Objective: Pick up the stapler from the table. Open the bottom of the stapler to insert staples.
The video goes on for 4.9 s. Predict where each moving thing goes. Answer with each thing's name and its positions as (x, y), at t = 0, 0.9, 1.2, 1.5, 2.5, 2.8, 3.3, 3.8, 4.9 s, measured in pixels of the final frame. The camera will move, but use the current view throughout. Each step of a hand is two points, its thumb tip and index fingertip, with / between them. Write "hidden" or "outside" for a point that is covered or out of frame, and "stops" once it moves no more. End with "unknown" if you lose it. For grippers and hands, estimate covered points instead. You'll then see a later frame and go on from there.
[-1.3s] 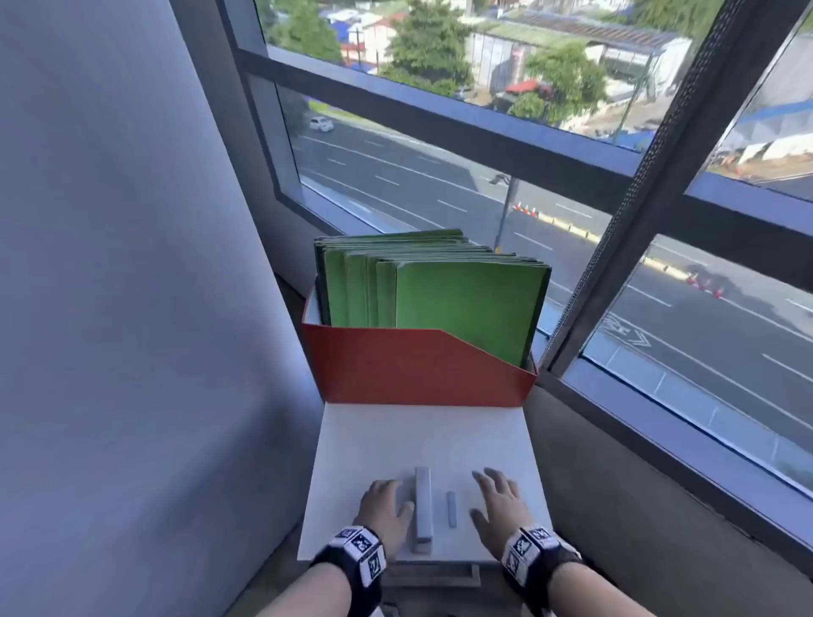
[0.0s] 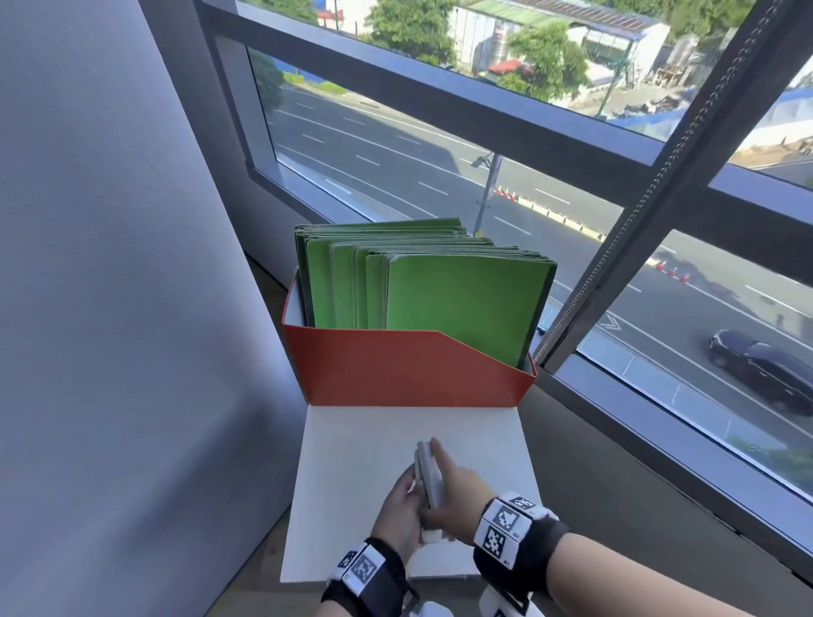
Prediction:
white stapler: (428, 483) (424, 498) (427, 494) (429, 475) (422, 469) (410, 473) (406, 474) (422, 467) (423, 467)
strip of staples: (449, 522) (449, 522) (449, 522) (449, 522) (449, 522) (447, 510) (446, 496) (427, 480) (426, 476)
left hand: (425, 486)/(436, 463) (422, 496)/(439, 473) (420, 492)/(439, 472) (419, 493)/(441, 467) (412, 502)/(433, 476) (405, 496)/(411, 463) (406, 478)/(418, 472) (416, 468)/(437, 472) (417, 468)/(433, 460)
right hand: (423, 510)/(434, 432) (422, 488)/(435, 480) (438, 447)/(445, 443) (433, 411)/(444, 410) (429, 383)/(436, 412) (441, 517)/(448, 491) (447, 486)/(444, 482) (428, 472)/(425, 464) (427, 470)/(425, 461)

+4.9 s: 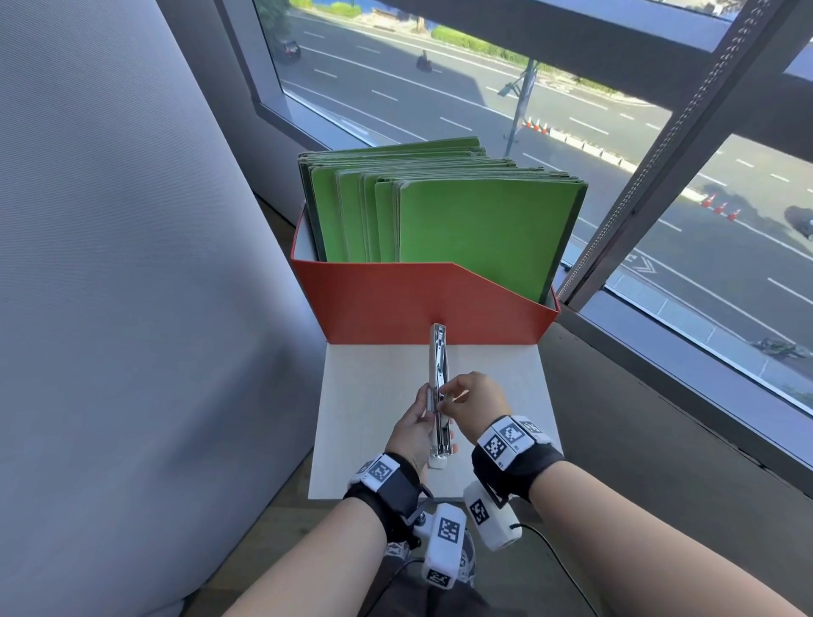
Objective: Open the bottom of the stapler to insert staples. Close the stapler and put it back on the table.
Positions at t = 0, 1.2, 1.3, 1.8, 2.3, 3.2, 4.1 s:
white stapler: (438, 399) (432, 411) (429, 408) (438, 403) (438, 393) (482, 403) (511, 369)
left hand: (433, 401)/(448, 393) (424, 435)/(432, 403) (421, 436)/(430, 402) (437, 371)/(449, 379) (456, 383)/(453, 375) (498, 412)/(490, 397) (528, 383)/(521, 375)
right hand: (443, 403)/(440, 395) (442, 332)/(442, 338) (437, 334)/(435, 334) (445, 410)/(443, 402) (448, 404)/(457, 399) (484, 426)/(484, 413) (519, 390)/(505, 381)

